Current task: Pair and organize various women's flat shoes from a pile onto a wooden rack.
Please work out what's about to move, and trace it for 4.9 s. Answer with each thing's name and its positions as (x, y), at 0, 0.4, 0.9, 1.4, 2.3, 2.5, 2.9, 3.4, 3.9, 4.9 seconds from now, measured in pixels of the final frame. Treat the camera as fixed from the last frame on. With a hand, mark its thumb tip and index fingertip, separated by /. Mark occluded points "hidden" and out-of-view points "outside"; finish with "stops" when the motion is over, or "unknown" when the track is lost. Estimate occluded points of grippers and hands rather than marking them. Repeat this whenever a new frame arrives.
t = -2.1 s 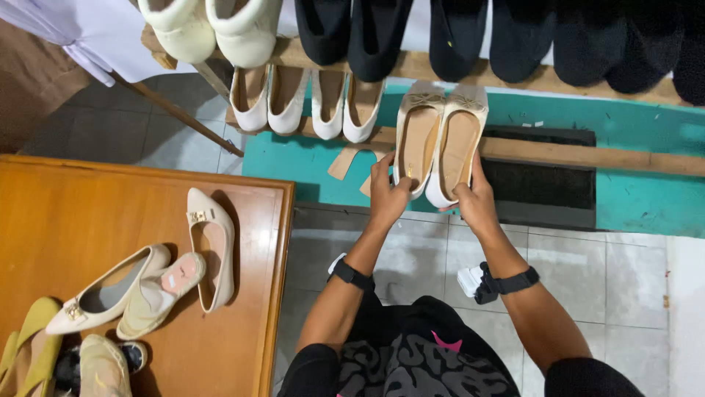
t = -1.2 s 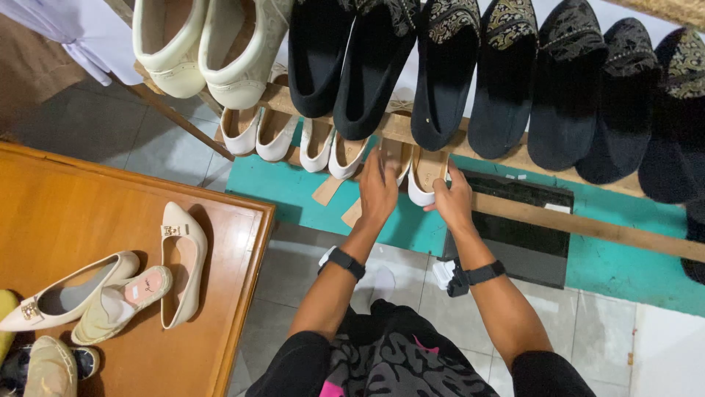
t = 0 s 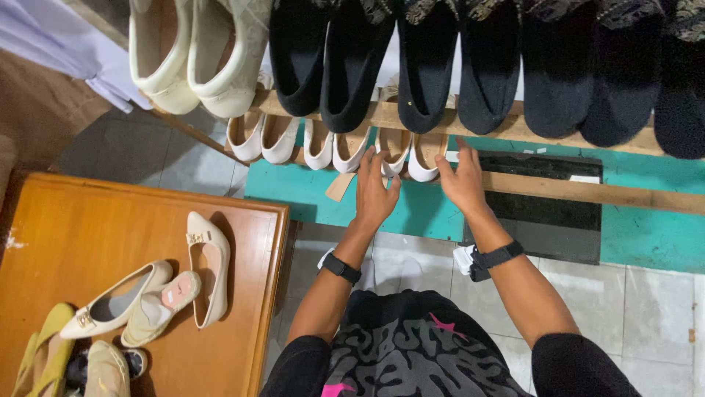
white flat with tan insole: (392, 151) (377, 163) (377, 163) hidden hidden hidden hidden hidden hidden hidden
white flat with tan insole: (426, 156) (414, 164) (414, 164) hidden hidden hidden hidden hidden hidden hidden
white ballet flat with bow: hidden outside outside outside outside outside outside outside outside (173, 386)
left hand: (394, 178)/(385, 153) (360, 214)/(350, 197) outside outside outside outside outside outside outside outside
right hand: (438, 159)/(457, 138) (418, 181)/(435, 152) (297, 312)/(284, 310) outside outside outside outside outside outside (193, 389)/(188, 373)

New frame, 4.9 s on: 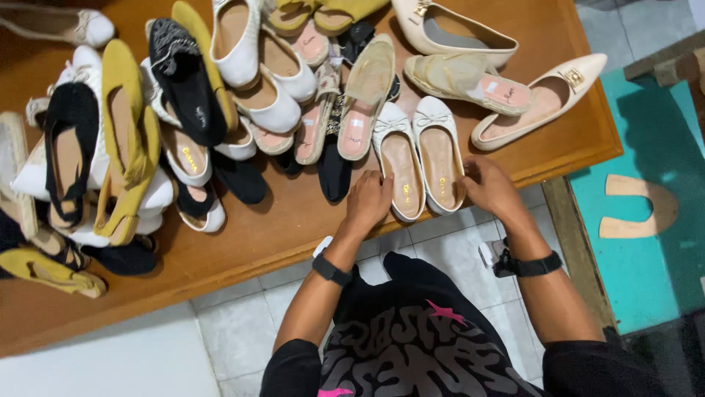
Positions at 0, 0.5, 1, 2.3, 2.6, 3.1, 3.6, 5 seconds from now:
white ballet flat with bow: (399, 162) (390, 186) stops
white ballet flat with bow: (438, 154) (438, 175) stops
beige mesh mule with pink insole: (366, 94) (366, 94) (361, 111) (392, 115) (390, 135) (419, 145) (408, 155) (382, 127)
floral embroidered mesh mule: (317, 116) (317, 116) (317, 116) (356, 126) (347, 136) (358, 148) (375, 160) (326, 145)
left hand: (387, 177)/(380, 180) (264, 177)/(266, 173) (221, 183)/(225, 178) (298, 175)/(297, 165) (344, 159)/(337, 147) (358, 165)/(356, 152) (378, 184)/(378, 161) (329, 162)/(321, 151)
right hand: (461, 179)/(466, 165) (390, 152)/(391, 134) (339, 100)/(344, 82) (383, 99)/(386, 95) (380, 106)/(386, 106) (431, 136)/(429, 131) (421, 148)/(420, 142) (405, 111)/(408, 104)

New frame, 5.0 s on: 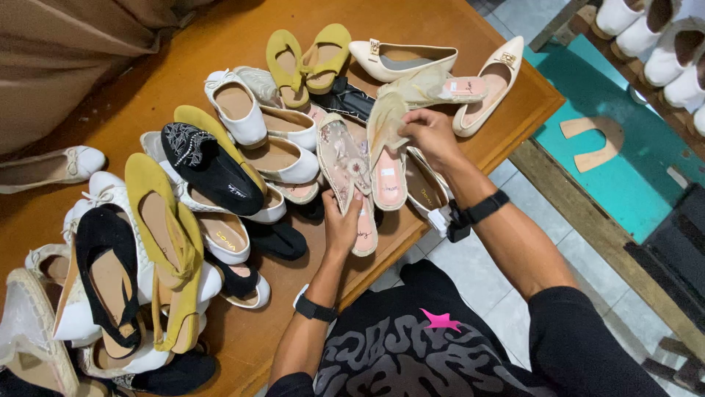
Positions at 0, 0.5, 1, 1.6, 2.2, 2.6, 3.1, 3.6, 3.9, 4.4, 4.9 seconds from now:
beige mesh mule with pink insole: (387, 149) (380, 145) (380, 145) (380, 145) (380, 145) (380, 145) (363, 137) (370, 127) (401, 105) (355, 135) (391, 165)
beige mesh mule with pink insole: (435, 88) (426, 90) (428, 97) (412, 128) (405, 140) (419, 115) (396, 136) (402, 120) (437, 87) (402, 111) (432, 148)
floral embroidered mesh mule: (347, 182) (350, 187) (355, 189) (362, 173) (357, 172) (354, 195) (352, 189) (353, 184) (356, 157) (345, 151) (335, 144)
left hand: (358, 195)/(344, 189) (371, 196)/(352, 191) (379, 198)/(365, 190) (379, 196)/(373, 179) (369, 209)/(360, 182) (360, 227)/(350, 201) (362, 220)/(349, 200) (365, 214)/(356, 190) (367, 183)/(350, 165) (386, 174)/(377, 157) (401, 208)/(398, 183)
right hand: (404, 128)/(404, 121) (455, 93)/(454, 84) (466, 114)/(468, 80) (439, 179)/(446, 137) (403, 208)/(428, 166) (420, 154)/(443, 136) (392, 180)/(394, 160) (397, 164)/(396, 139) (432, 139)/(429, 119) (423, 160)/(416, 140) (449, 185)/(444, 163)

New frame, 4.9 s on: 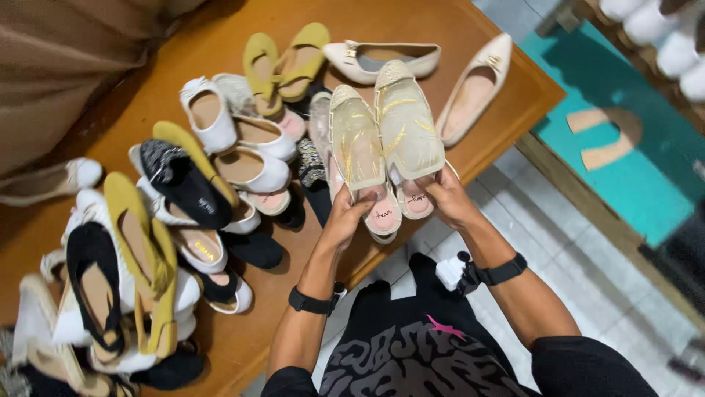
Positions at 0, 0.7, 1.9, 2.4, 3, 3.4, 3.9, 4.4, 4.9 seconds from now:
beige mesh mule with pink insole: (361, 157) (568, 232) outside outside outside hidden hidden outside outside
beige mesh mule with pink insole: (408, 137) (646, 267) outside outside outside hidden hidden hidden hidden
left hand: (371, 200)/(369, 174) (546, 273)/(554, 253) outside outside outside outside outside outside outside
right hand: (417, 175)/(413, 153) (605, 301)/(613, 276) outside outside outside unknown

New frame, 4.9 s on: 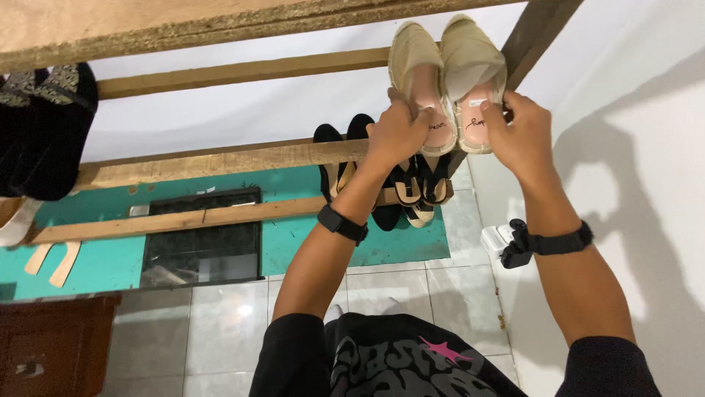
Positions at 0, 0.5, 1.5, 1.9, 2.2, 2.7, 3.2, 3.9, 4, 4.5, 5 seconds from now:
beige mesh mule with pink insole: (422, 88) (414, 87) (334, 148) hidden hidden hidden hidden hidden hidden hidden hidden
beige mesh mule with pink insole: (474, 82) (463, 78) (363, 145) hidden hidden hidden hidden hidden hidden hidden hidden
left hand: (429, 115)/(391, 93) (422, 115)/(379, 92) (178, 337)/(170, 324) outside outside outside outside outside outside outside outside
right hand: (484, 107)/(490, 103) (483, 97)/(488, 106) (290, 266)/(285, 266) outside outside outside outside outside outside outside outside

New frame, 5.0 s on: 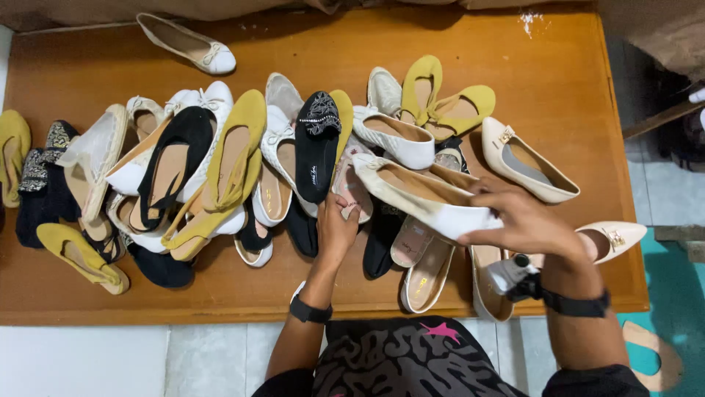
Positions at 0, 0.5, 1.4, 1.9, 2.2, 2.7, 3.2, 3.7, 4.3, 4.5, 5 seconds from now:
floral embroidered mesh mule: (352, 182) (366, 178) (382, 195) (353, 153) (342, 154) (325, 141) (314, 149) (322, 154) (321, 163) (321, 171) (303, 176)
pair of white quilted flats: (430, 196) (522, 231) (524, 148) (485, 149) (491, 162) stops
silvery mesh mule with pink insole: (386, 97) (386, 97) (386, 97) (386, 97) (386, 97) (387, 119) (384, 121) (381, 135) (360, 159) (364, 173) (356, 176)
small white flat with bow: (393, 137) (459, 167) (448, 186) stops
left hand: (358, 208)/(343, 204) (369, 208)/(351, 199) (363, 245)/(345, 232) (352, 204)/(329, 190) (337, 199)/(318, 183) (321, 196)/(301, 176) (313, 200)/(298, 181) (321, 200)/(305, 181) (320, 227)/(311, 195) (318, 241)/(306, 202) (310, 252)/(292, 213)
right hand: (462, 245)/(465, 218) (578, 285)/(574, 263) (533, 225)/(549, 195) (472, 192)/(482, 179) (409, 174)/(411, 169) (393, 154)/(404, 150) (392, 160)/(421, 148) (379, 148)/(388, 153) (365, 217)/(364, 198) (357, 234)/(359, 209) (351, 241)/(354, 215)

